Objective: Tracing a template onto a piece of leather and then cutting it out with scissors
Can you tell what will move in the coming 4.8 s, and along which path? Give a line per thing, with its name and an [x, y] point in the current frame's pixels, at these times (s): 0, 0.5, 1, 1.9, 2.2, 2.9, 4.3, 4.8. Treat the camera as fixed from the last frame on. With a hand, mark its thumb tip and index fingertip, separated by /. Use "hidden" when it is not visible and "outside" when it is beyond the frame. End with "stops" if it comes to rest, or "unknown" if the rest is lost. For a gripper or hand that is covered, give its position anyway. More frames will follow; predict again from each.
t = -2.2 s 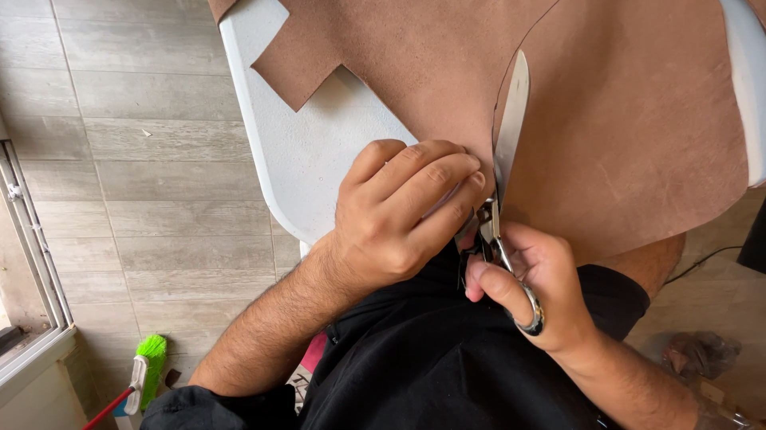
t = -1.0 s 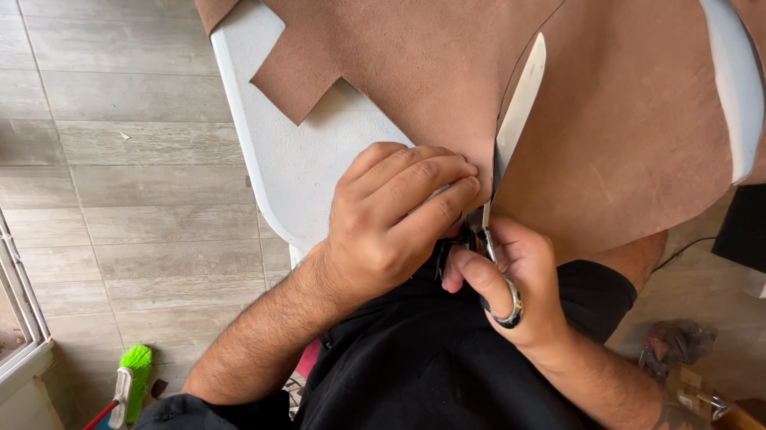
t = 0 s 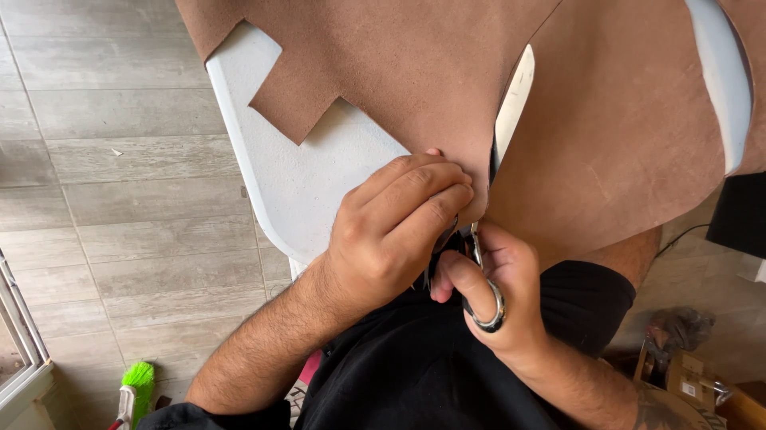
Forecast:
large metal scissors: [478, 225] [485, 226] [482, 220] [481, 220] [472, 214] [634, 276] outside outside
brown leather sheet: [497, 107] [496, 107] [497, 102] [497, 102] [505, 102] [605, 60] [598, 2] [577, 1]
left hand: [457, 210]/[464, 192] [459, 206]/[465, 196] [455, 214]/[467, 196] [457, 218]/[468, 199] [422, 188]/[441, 188] [329, 124]/[335, 133] outside unknown
right hand: [445, 255]/[449, 273] [451, 238]/[453, 265] [448, 241]/[448, 260] [448, 239]/[449, 259] [448, 260]/[432, 255] [617, 296]/[606, 280] [734, 68]/outside [711, 90]/outside

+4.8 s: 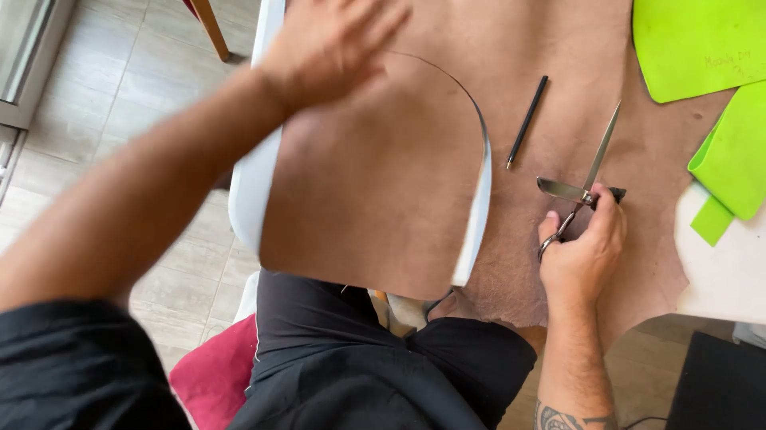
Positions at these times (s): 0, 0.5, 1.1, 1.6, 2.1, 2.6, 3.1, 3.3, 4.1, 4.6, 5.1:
large metal scissors: [586, 198] [581, 217] [535, 231] [470, 169] [456, 158] [440, 158] [448, 159] [452, 160] [446, 158] [452, 152] [436, 151]
brown leather sheet: [479, 143] [463, 156] [407, 158] [403, 153] [404, 154] [409, 162] [407, 168] [408, 168] [413, 169] [414, 165] [414, 160]
right hand: [557, 222]/[597, 190] [550, 236]/[588, 208] [526, 271]/[521, 244] [484, 199]/[470, 202] [472, 187]/[465, 188] [450, 185]/[455, 177] [459, 182]/[456, 171] [466, 180]/[460, 171] [458, 179]/[450, 165] [472, 164]/[456, 159] [455, 171]/[438, 156]

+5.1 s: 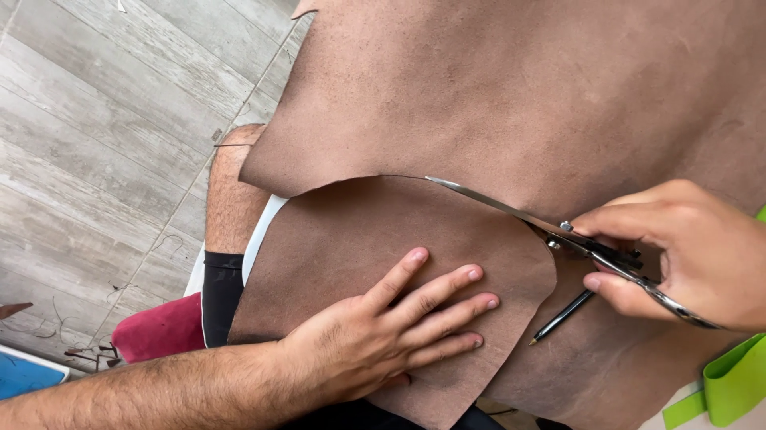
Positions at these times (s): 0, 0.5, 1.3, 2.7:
large metal scissors: [567, 238] [579, 234] [565, 226] [532, 195]
brown leather sheet: [503, 193] [504, 191] [504, 187] [501, 167]
left hand: [408, 379]/[486, 342] [407, 377]/[484, 343] [406, 376]/[483, 342] [411, 364]/[482, 341]
right hand: [585, 282]/[566, 244] [607, 264]/[581, 245] [596, 256]/[569, 230] [561, 234]/[542, 209]

